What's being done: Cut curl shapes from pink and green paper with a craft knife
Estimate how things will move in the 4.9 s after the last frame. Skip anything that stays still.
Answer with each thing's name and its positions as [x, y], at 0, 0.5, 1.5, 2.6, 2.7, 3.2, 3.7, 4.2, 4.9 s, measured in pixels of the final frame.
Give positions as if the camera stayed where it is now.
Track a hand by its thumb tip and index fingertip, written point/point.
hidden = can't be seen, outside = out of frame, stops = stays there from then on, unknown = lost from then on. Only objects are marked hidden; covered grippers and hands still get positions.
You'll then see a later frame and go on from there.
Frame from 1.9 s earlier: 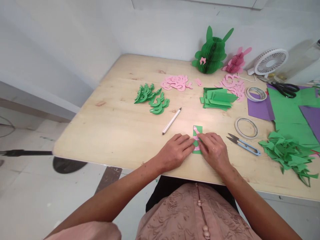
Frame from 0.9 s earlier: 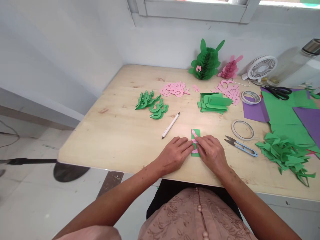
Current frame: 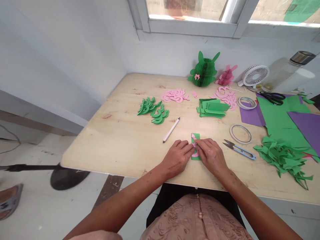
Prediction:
left hand: [191, 154]/[195, 150] [191, 154]/[195, 150] [191, 154]/[195, 150] [188, 154]/[189, 156] stops

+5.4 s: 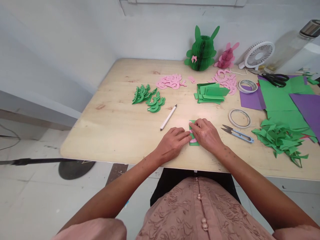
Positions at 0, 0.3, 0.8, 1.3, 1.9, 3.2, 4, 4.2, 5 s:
left hand: [186, 140]/[191, 139] [187, 140]/[191, 140] [185, 142]/[191, 140] [185, 142]/[191, 140] [185, 142]/[191, 141] [183, 141]/[191, 140] [184, 147]/[190, 145] stops

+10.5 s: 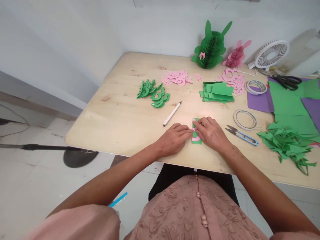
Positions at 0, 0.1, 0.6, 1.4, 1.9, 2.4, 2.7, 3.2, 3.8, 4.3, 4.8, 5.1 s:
left hand: [185, 139]/[193, 138] [187, 138]/[192, 139] [193, 137]/[192, 139] [194, 138]/[191, 140] [194, 138]/[191, 140] [192, 137]/[191, 136] [191, 138]/[190, 135] [191, 138]/[191, 134] stops
right hand: [196, 130]/[192, 123] [196, 130]/[192, 123] [196, 130]/[192, 124] [195, 129]/[193, 124] [196, 129]/[193, 124] [196, 130]/[192, 124] [195, 130]/[193, 123] [196, 130]/[192, 124] [197, 130]/[193, 123] [203, 128]/[199, 124] [243, 135]/[239, 126] [260, 141]/[257, 133]

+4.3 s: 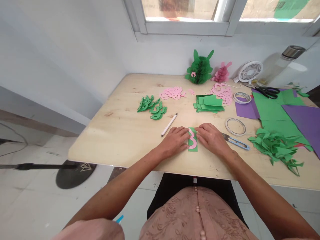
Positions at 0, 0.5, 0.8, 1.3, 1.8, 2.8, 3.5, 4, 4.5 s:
white pen: [170, 125] [170, 125] [170, 125] [170, 125] [170, 125] [167, 124] [205, 115] [205, 121] [203, 122]
right hand: [197, 135]/[193, 132] [233, 139]/[229, 132] [249, 144]/[246, 137] [249, 141]/[247, 136] [234, 134]/[233, 130] [171, 120]/[171, 122] [194, 121]/[197, 120] [192, 124]/[192, 125] [190, 125]/[191, 126]

